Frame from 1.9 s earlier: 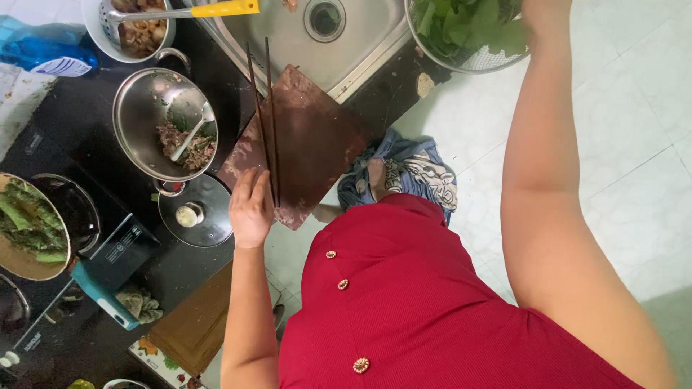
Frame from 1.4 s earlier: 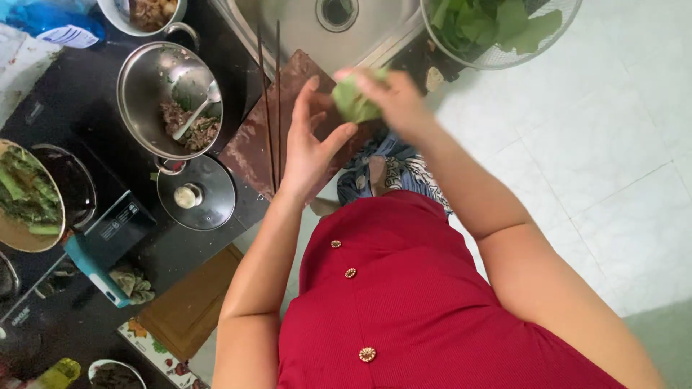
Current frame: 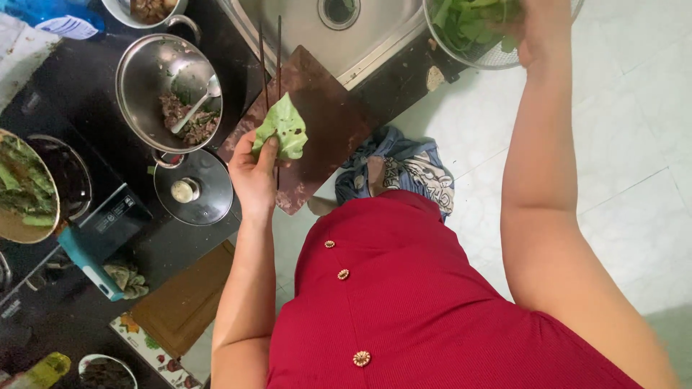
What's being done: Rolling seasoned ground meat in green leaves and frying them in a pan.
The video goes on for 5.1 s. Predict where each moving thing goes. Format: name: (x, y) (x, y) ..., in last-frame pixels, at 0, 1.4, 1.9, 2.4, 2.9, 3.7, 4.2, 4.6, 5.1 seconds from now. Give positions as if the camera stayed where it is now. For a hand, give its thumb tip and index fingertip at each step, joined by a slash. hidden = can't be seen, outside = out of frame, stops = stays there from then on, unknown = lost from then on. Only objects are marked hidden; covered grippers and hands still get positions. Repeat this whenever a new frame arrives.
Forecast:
green wrapping leaf with small holes: (282, 129) (280, 132) (283, 140) (276, 140) (295, 118) (286, 116) (294, 126) (297, 124) (298, 121)
glossy green leaf: hidden hidden hidden hidden (321, 101) (307, 123) (308, 128) (310, 142) (312, 140)
left hand: (272, 139)/(272, 130) (268, 142)/(267, 133) (271, 151)/(270, 142) (268, 152)/(254, 137) (317, 136)/(299, 128) (304, 146)/(291, 139) (291, 145)/(284, 140) (299, 156)/(266, 129) (297, 154)/(267, 121)

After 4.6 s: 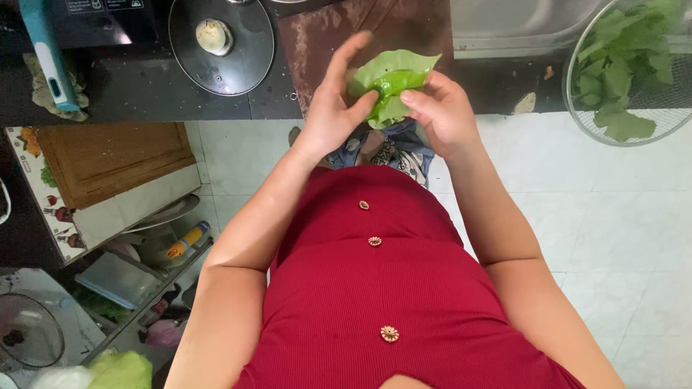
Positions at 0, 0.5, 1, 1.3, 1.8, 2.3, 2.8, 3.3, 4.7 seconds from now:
green wrapping leaf with small holes: (396, 67) (395, 65) (411, 67) (426, 60) (404, 91) (406, 91) (404, 79) (405, 80) (413, 52)
glossy green leaf: (394, 93) (393, 92) (395, 89) (363, 74) (392, 108) (396, 105) (403, 94) (403, 89) (411, 60)
left hand: (376, 99)/(370, 49) (374, 95)/(373, 41) (373, 93)/(380, 50) (342, 73)/(341, 55) (381, 92)/(387, 85) (389, 97)/(395, 84) (385, 86)/(376, 33) (377, 86)/(377, 69) (393, 64)/(404, 49)
right hand: (408, 96)/(402, 75) (421, 99)/(419, 88) (430, 91)/(415, 88) (438, 88)/(434, 81) (418, 113)/(408, 109) (411, 115)/(443, 47) (418, 88)/(414, 68) (418, 90)/(416, 73) (420, 74)/(418, 66)

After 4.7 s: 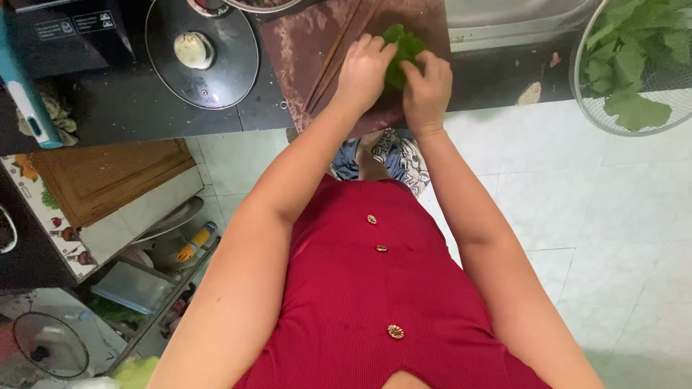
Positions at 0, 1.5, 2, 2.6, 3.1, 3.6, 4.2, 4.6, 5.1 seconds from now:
metal spoon: hidden hidden hidden hidden hidden hidden hidden outside (318, 11)
green wrapping leaf with small holes: (401, 52) (409, 69) stops
glossy green leaf: (400, 59) (407, 73) stops
right hand: (410, 73)/(407, 65) (399, 98)/(400, 73) stops

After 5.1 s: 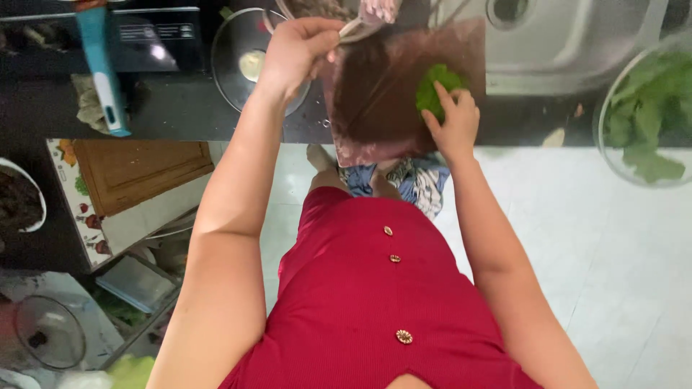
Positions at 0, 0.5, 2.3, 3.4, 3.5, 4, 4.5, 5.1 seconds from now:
metal spoon: (357, 24) (412, 89) hidden (285, 6) stops
green wrapping leaf with small holes: (439, 89) (439, 89) (439, 89) (435, 75) stops
glossy green leaf: (437, 92) (437, 92) (437, 92) (435, 78) (436, 77) stops
spoonful of seasoned ground meat: (377, 9) (430, 88) (428, 89) hidden hidden (422, 88) hidden hidden
left hand: (336, 39)/(345, 31) (391, 94)/(396, 89) (357, 21)/(360, 12) (421, 93)/(424, 87) (419, 92)/(424, 85) (407, 114)/(414, 102) (413, 110)/(420, 97) (420, 92)/(427, 79)
right hand: (425, 113)/(438, 83) (417, 114)/(436, 70) (426, 101)/(434, 87) (427, 97)/(433, 82) stops

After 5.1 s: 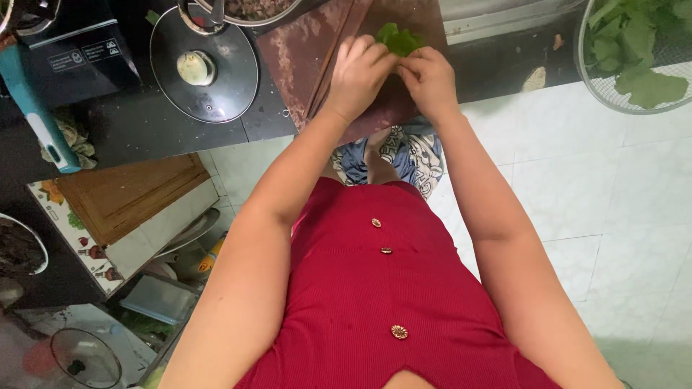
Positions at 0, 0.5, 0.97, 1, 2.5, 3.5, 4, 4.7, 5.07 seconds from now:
pair of long wooden chopsticks: (337, 49) (337, 49) (337, 49) (337, 49) (337, 49) (337, 49) (337, 49) (332, 62) (358, 77)
green wrapping leaf with small holes: (398, 43) (397, 44) (394, 43) (394, 43) (390, 46) (395, 54) (396, 56) (408, 57) (432, 69)
left hand: (390, 69)/(394, 54) (389, 73)/(393, 60) (381, 78)/(389, 55) (381, 78)/(388, 55) (381, 66)/(386, 52) (380, 55)/(385, 46) (378, 59)/(382, 54) (335, 72)/(354, 47) (354, 90)/(357, 84)
right hand: (400, 69)/(401, 61) (402, 74)/(403, 55) (397, 69)/(398, 60) (398, 69)/(398, 60) (397, 63)/(397, 52) (393, 63)/(399, 45) (390, 66)/(397, 45) (418, 70)/(422, 55) (447, 83)/(452, 67)

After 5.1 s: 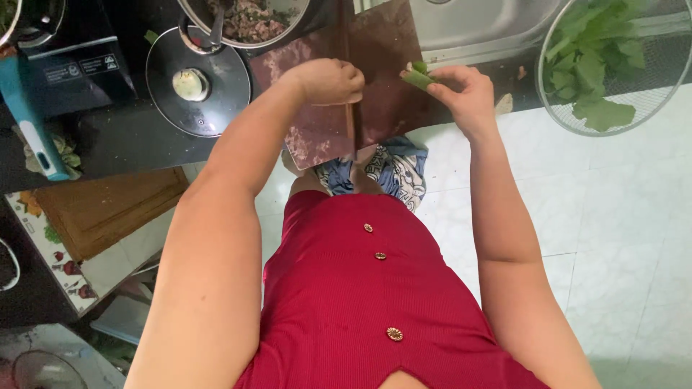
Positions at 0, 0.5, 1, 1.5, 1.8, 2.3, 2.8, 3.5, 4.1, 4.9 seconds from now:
pair of long wooden chopsticks: (349, 76) (247, 59) (164, 133) (122, 178) (106, 180) (9, 128) outside (6, 36) (17, 16) (2, 45)
green wrapping leaf with small holes: (417, 77) (424, 86) (349, 99) (290, 110) (258, 110) outside outside hidden hidden hidden
left hand: (344, 95)/(346, 89) (282, 26)/(279, 37) (104, 117)/(144, 123) (95, 162)/(130, 162) (50, 168)/(108, 173) outside/(2, 126) outside outside/(19, 16) (55, 13)/(46, 24) outside/(0, 30)
right hand: (432, 89)/(436, 75) (444, 91)/(445, 75) (370, 93)/(362, 79) (322, 96)/(310, 79) (288, 97)/(268, 70) (260, 80)/(240, 10) (343, 114)/(345, 70) (363, 111)/(365, 77) stops

